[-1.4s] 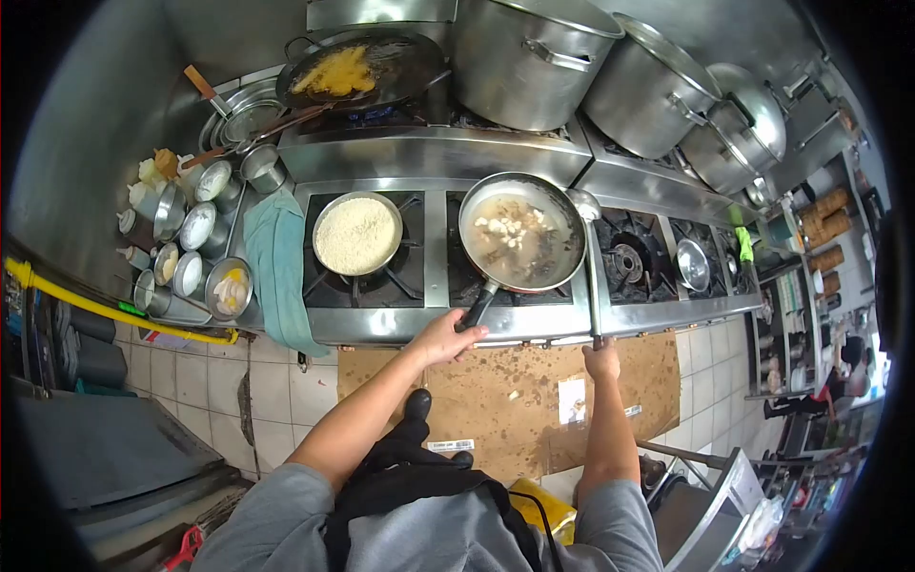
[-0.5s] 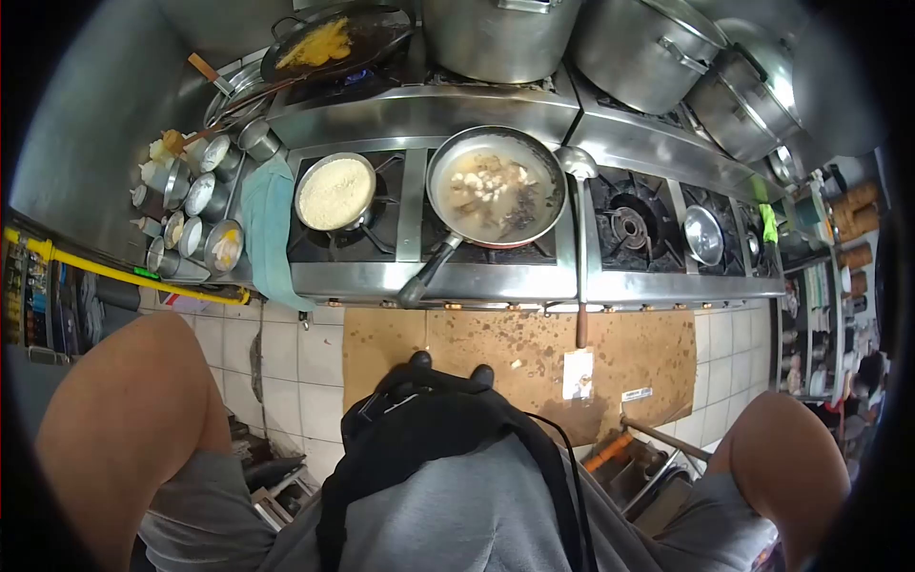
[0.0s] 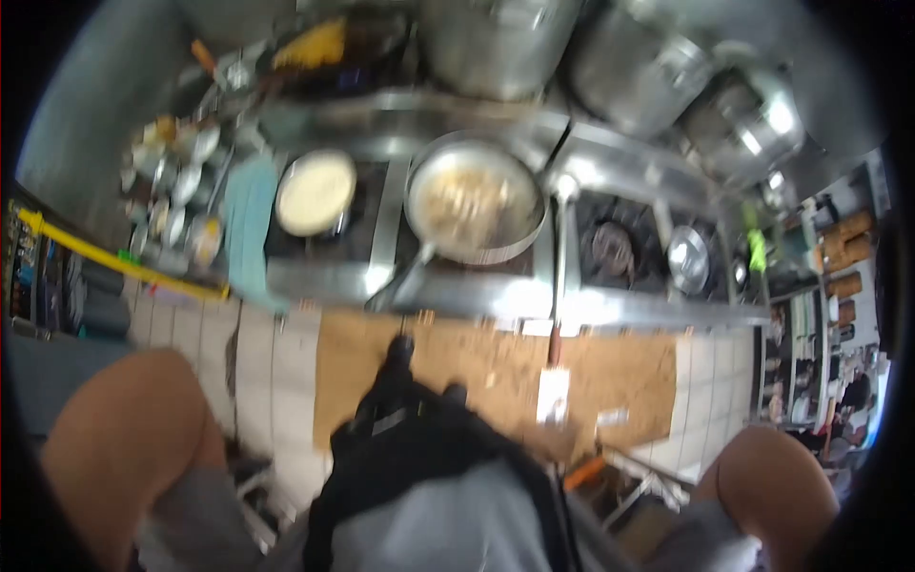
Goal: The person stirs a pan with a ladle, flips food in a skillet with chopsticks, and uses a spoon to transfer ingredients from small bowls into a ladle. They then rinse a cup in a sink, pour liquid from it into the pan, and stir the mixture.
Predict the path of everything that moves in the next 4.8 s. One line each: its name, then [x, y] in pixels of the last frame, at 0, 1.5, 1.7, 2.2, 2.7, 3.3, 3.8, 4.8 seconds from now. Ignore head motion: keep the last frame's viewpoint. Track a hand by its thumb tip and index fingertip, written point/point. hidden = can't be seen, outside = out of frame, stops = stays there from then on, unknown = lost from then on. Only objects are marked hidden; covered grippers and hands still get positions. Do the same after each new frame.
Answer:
long steel ladle: [560, 257] [609, 278] [601, 268] [491, 257] [478, 282] [482, 292] [495, 273] [476, 247]
wooden-handled frying skimmer: [241, 92] [241, 92] [241, 92] [241, 92] [241, 92] [241, 92] [241, 92] [261, 81]

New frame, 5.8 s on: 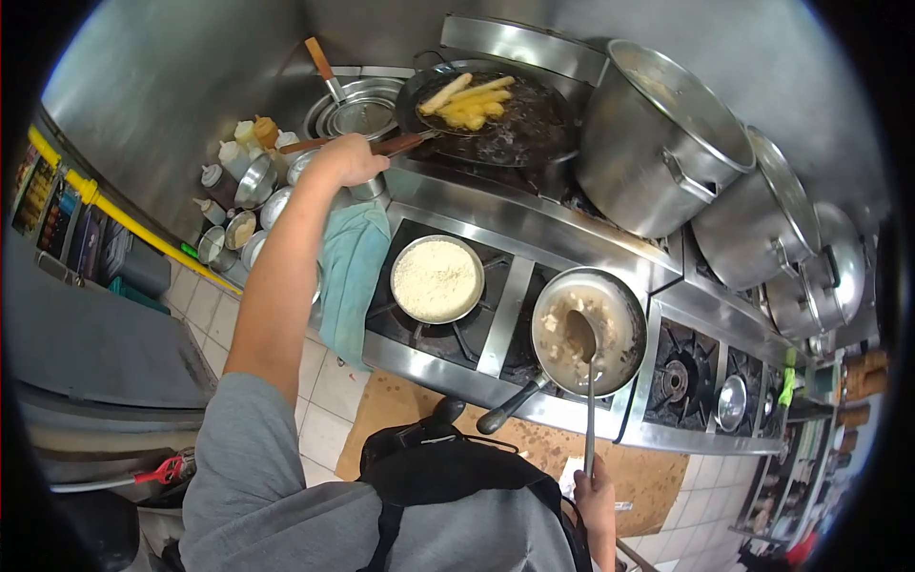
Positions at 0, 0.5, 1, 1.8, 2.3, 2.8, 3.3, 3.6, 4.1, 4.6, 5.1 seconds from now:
long steel ladle: [590, 403] [592, 403] [575, 396] [577, 393] [595, 408] [610, 414] [657, 471] [607, 533] [568, 564] [585, 551] [597, 529]
left hand: [385, 160]/[360, 158] [447, 211]/[437, 186] [523, 411]/[515, 415] [512, 410]/[502, 409] [506, 410]/[504, 400] [478, 381]/[476, 377] [491, 418]/[471, 402] [508, 408]/[495, 398] [505, 405]/[500, 402] [505, 407]/[497, 403] [458, 486]/[454, 471]
right hand: [581, 470]/[592, 453] [583, 470]/[593, 454] [562, 467]/[573, 453] [562, 439]/[568, 426] [578, 453]/[593, 440] [594, 459]/[606, 444] [607, 519]/[605, 524] [570, 566]/[564, 571] outside outside [566, 564]/[560, 571]

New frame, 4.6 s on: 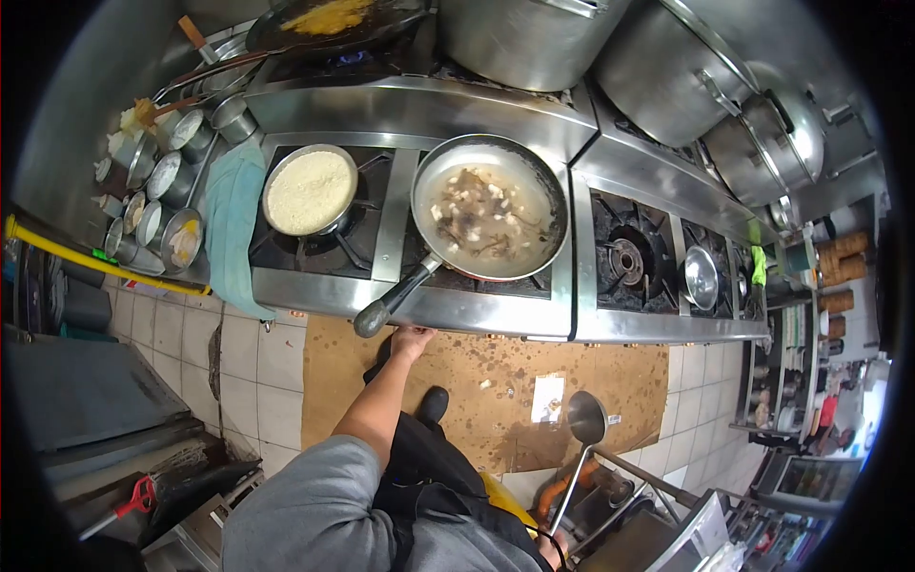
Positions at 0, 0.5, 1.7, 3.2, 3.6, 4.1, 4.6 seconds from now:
long steel ladle: [575, 479] [579, 450] [538, 283] [87, 412] [79, 386] [78, 365] [85, 342]
empty steel mixing bowl: [142, 160] [142, 160] [142, 160] [142, 160] [142, 160] [139, 160] [170, 172]
small metal spoon: hidden hidden hidden [84, 257] [103, 236] [124, 227] [124, 227]
left hand: [434, 327]/[426, 325] [403, 429]/[397, 413] [271, 371]/[268, 367] [80, 434]/[92, 431] [71, 408]/[82, 407] [65, 389]/[74, 387] [62, 374]/[70, 373]
right hand: [542, 524]/[542, 529] [553, 501]/[549, 509] [534, 331]/[545, 321] [91, 251]/[98, 241] [97, 229]/[107, 223] [129, 193]/[133, 176] [153, 213]/[161, 205]

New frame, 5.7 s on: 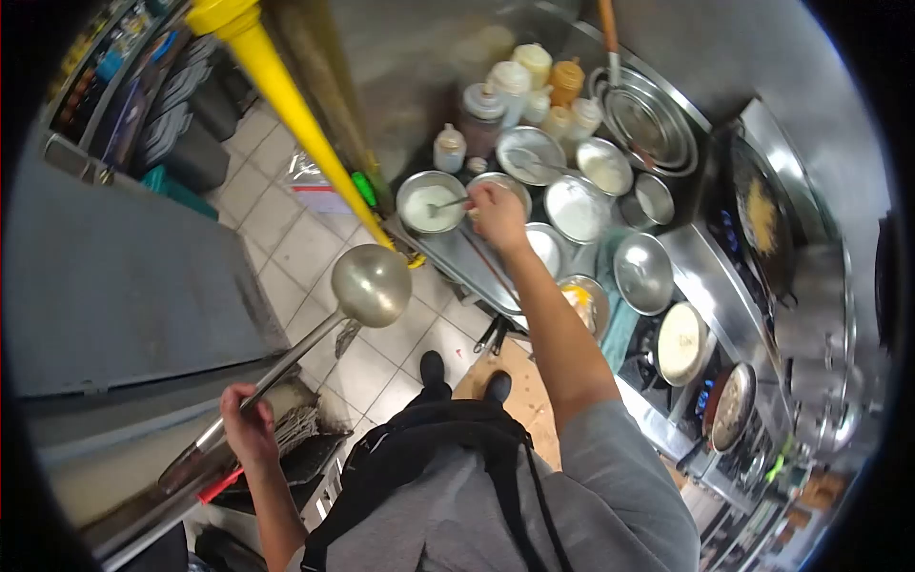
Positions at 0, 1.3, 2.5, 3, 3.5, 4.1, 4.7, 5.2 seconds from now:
long steel ladle: [297, 352] [282, 327] [293, 311] [296, 312] [307, 307] [310, 310] [310, 307] [332, 293]
small metal spoon: [452, 203] [449, 201] [515, 207] [511, 210] [495, 201] [511, 214] [517, 207] [566, 249]
left hand: [224, 389]/[246, 388] [228, 351]/[253, 350] [240, 332]/[265, 332] [236, 336]/[260, 336] [253, 325]/[280, 325] [250, 333]/[276, 332] [252, 326]/[277, 324] [267, 310]/[296, 311]
right hand: [475, 184]/[470, 193] [490, 185]/[479, 188] [544, 193]/[541, 197] [542, 201]/[534, 203] [545, 197]/[534, 199] [545, 204]/[535, 207] [560, 206]/[547, 206] [599, 242]/[594, 246]

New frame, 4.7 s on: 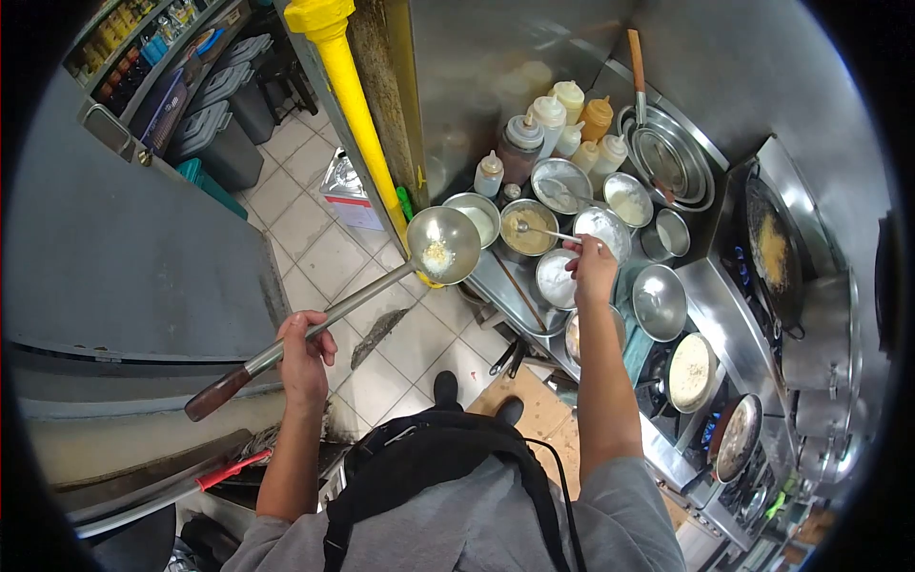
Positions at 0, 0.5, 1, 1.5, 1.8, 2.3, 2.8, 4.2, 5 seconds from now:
long steel ladle: [353, 302] [377, 290] [382, 291] [383, 294] [379, 294] [377, 292] [391, 288] [721, 499] [729, 485]
small metal spoon: [548, 232] [590, 272] [595, 275] [575, 275] [576, 277] [579, 279] [571, 255] hidden hidden
left hand: [294, 312]/[318, 314] [313, 298]/[339, 304] [319, 298]/[344, 303] [324, 298]/[350, 304] [319, 297]/[345, 304] [317, 296]/[344, 302] [331, 289]/[357, 296] [648, 501]/[655, 478] [638, 473]/[625, 463]
right hand: [586, 233]/[575, 232] [620, 266]/[616, 270] [636, 281]/[624, 279] [602, 272]/[599, 273] [607, 275]/[600, 277] [611, 280]/[603, 280] [619, 273]/[612, 271] [720, 500]/[718, 495] [728, 493]/[725, 490]

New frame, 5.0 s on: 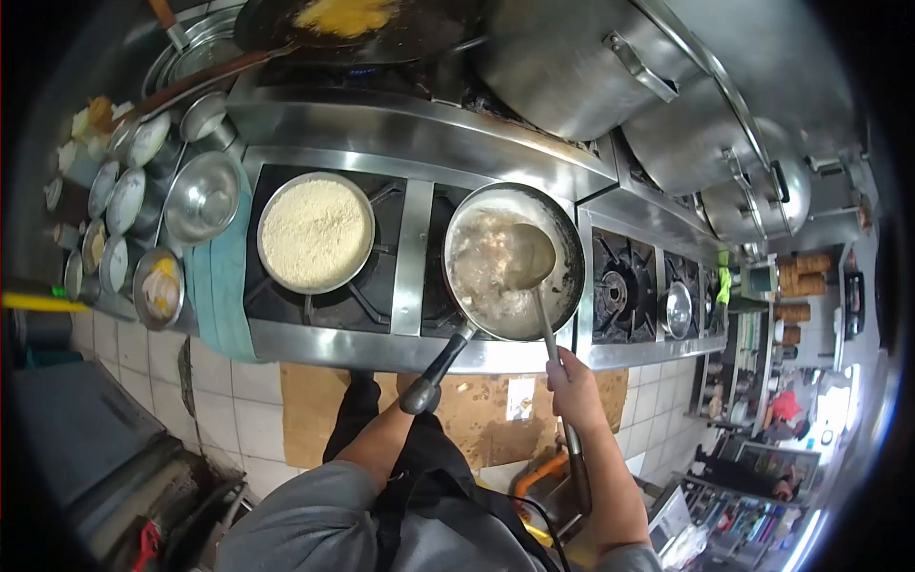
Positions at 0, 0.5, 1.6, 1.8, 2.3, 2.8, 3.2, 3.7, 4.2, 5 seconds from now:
long steel ladle: [550, 343] [584, 318] [571, 327] [571, 329] [571, 336] [592, 356] [588, 323] [572, 359] [596, 324] [590, 349]
left hand: [439, 369]/[420, 363] [379, 387]/[384, 390] [448, 386]/[427, 365] [449, 383]/[427, 361] [454, 384]/[442, 375] [451, 386]/[435, 371] [444, 419]/[423, 383] [432, 417]/[418, 377] stops
right hand: [555, 358]/[553, 352] [581, 338]/[583, 324] [570, 346]/[571, 317] [569, 350]/[566, 322] [567, 349]/[573, 320] [595, 371]/[593, 338] [582, 329]/[586, 296] [577, 367]/[571, 337] [594, 344]/[601, 311] [587, 366]/[598, 333]

